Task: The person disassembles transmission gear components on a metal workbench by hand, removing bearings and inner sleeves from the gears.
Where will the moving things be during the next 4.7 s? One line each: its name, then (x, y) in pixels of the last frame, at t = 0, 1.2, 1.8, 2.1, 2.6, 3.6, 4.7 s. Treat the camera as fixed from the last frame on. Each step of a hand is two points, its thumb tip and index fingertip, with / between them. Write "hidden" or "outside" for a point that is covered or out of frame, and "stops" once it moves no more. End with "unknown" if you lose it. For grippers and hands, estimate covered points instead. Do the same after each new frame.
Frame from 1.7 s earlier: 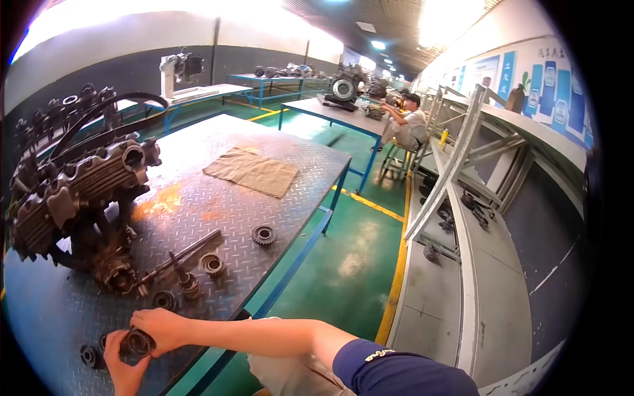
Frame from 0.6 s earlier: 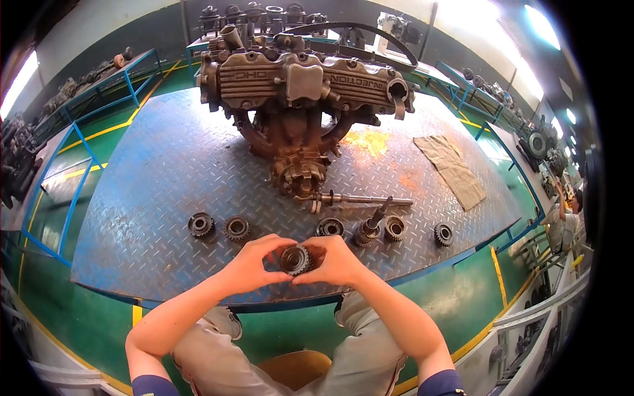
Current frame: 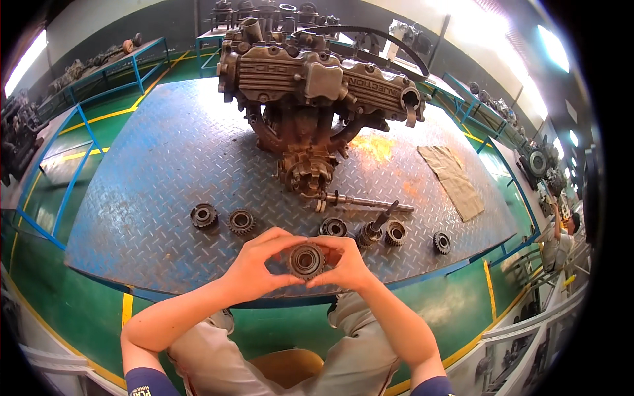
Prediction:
metal transmission gear: (306, 260) (310, 259) (297, 261) (289, 265) (296, 264) (293, 266) (299, 267)
left hand: (297, 281)/(306, 240) (300, 281)/(310, 240) (283, 281)/(298, 242) (273, 286)/(293, 248) (286, 285)/(305, 246) (282, 289)/(300, 246) (291, 292)/(303, 248)
right hand: (307, 285)/(301, 244) (311, 283)/(305, 245) (296, 280)/(305, 257) (289, 281)/(292, 272) (293, 273)/(302, 274) (293, 289)/(295, 257) (302, 290)/(296, 253)

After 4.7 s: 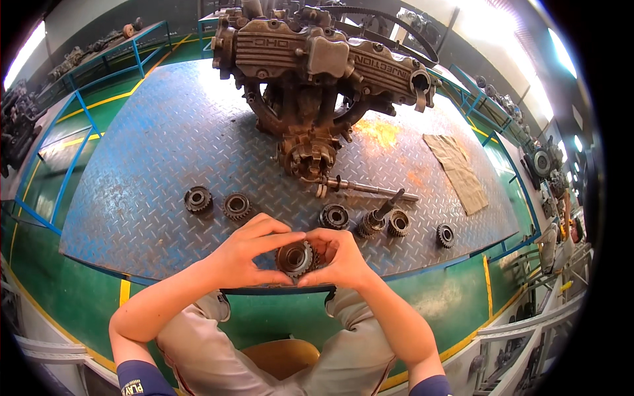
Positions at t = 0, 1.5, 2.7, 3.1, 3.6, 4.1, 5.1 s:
metal transmission gear: (296, 257) (294, 262) (263, 233) (257, 208) (255, 212) (267, 208) (271, 230)
left hand: (287, 284)/(302, 237) (280, 286)/(294, 243) (259, 250)/(266, 217) (244, 212)/(247, 185) (238, 201)/(250, 205) unknown
right hand: (299, 281)/(294, 241) (292, 281)/(294, 253) (269, 252)/(272, 234) (254, 217)/(252, 208) (243, 228)/(253, 196) (254, 226)/(267, 192) (271, 248)/(269, 225)

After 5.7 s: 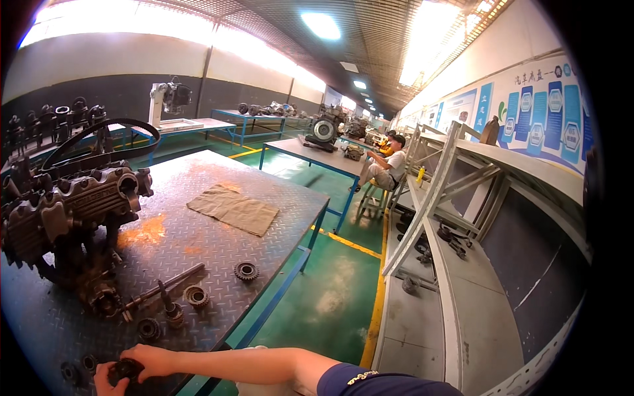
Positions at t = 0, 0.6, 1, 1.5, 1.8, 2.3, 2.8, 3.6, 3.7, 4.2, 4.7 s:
metal transmission gear: (125, 371) (126, 370) (129, 367) (139, 363) stops
left hand: (124, 380)/(114, 363) (135, 378)/(124, 361) (136, 375)/(124, 359) (144, 372)/(133, 355) (141, 365)/(133, 351) (141, 370)/(129, 348) stops
right hand: (144, 381)/(125, 362) (141, 372)/(127, 359) (141, 369)/(133, 360) (152, 364)/(152, 357) (153, 360)/(152, 352) (145, 358)/(142, 353) stops

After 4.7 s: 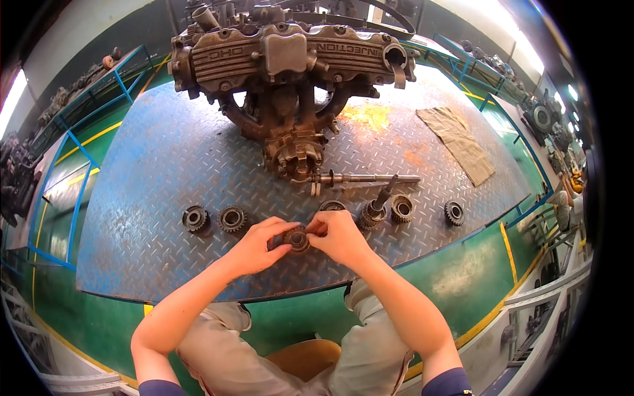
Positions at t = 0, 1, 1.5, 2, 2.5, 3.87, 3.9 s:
metal transmission gear: (295, 240) (294, 240) (272, 238) (271, 234) (275, 233) hidden hidden
left hand: (288, 247)/(299, 224) (287, 244)/(298, 226) (255, 249)/(266, 222) (259, 240)/(273, 222) (261, 243)/(272, 221) (263, 236)/(268, 222) (263, 238)/(268, 223)
right hand: (307, 238)/(310, 231) (309, 236)/(311, 229) (283, 258)/(285, 236) (279, 252)/(283, 234) (280, 252)/(281, 231) (268, 234)/(279, 226) (267, 235)/(277, 226)

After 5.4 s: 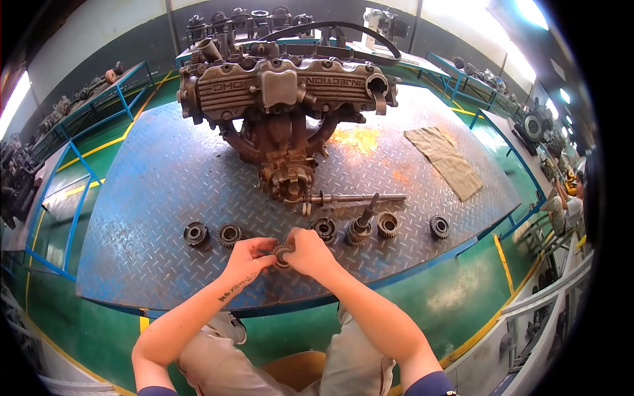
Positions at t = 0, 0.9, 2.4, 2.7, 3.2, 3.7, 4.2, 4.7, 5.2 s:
metal transmission gear: (282, 255) (254, 235) (251, 242) (253, 242) (253, 250) (255, 255) (255, 259) stops
small needle roller bearing: (284, 256) (261, 235) (284, 243) (285, 246) (290, 245) (290, 249) stops
left hand: (276, 259)/(279, 244) (239, 238)/(249, 228) (234, 235)/(243, 224) (239, 236)/(246, 226) (247, 244)/(250, 233) (252, 248)/(256, 237) (254, 253)/(260, 242) stops
right hand: (284, 253)/(292, 243) (274, 247)/(272, 225) (284, 255)/(281, 240) (288, 257)/(281, 242) (287, 256)/(287, 240) (293, 259)/(289, 244) (283, 262)/(286, 245) (282, 264)/(289, 245) (281, 266)/(294, 247)

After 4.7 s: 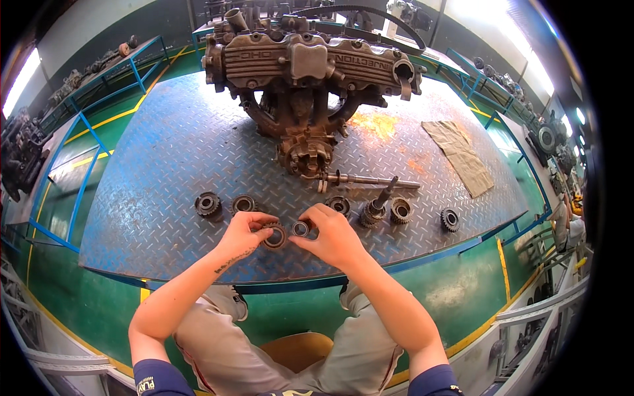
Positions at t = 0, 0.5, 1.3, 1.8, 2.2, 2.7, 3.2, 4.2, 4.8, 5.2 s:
small needle roller bearing: (301, 229) (302, 229) (305, 227) (300, 219) (298, 222) (294, 215) (293, 225) (295, 215) stops
left hand: (271, 231)/(277, 218) (270, 228)/(275, 221) (299, 242)/(298, 231) (296, 232)/(294, 213) (291, 233)/(293, 211) (283, 222)/(286, 198) (280, 228)/(288, 209) (285, 223)/(288, 204) (284, 222)/(288, 208) (282, 224)/(286, 209)
right hand: (295, 239)/(303, 220) (294, 242)/(308, 223) (302, 239)/(304, 215) (306, 232)/(304, 210) (304, 233)/(304, 211) (299, 222)/(304, 201) (297, 233)/(309, 209) (296, 226)/(300, 205) stops

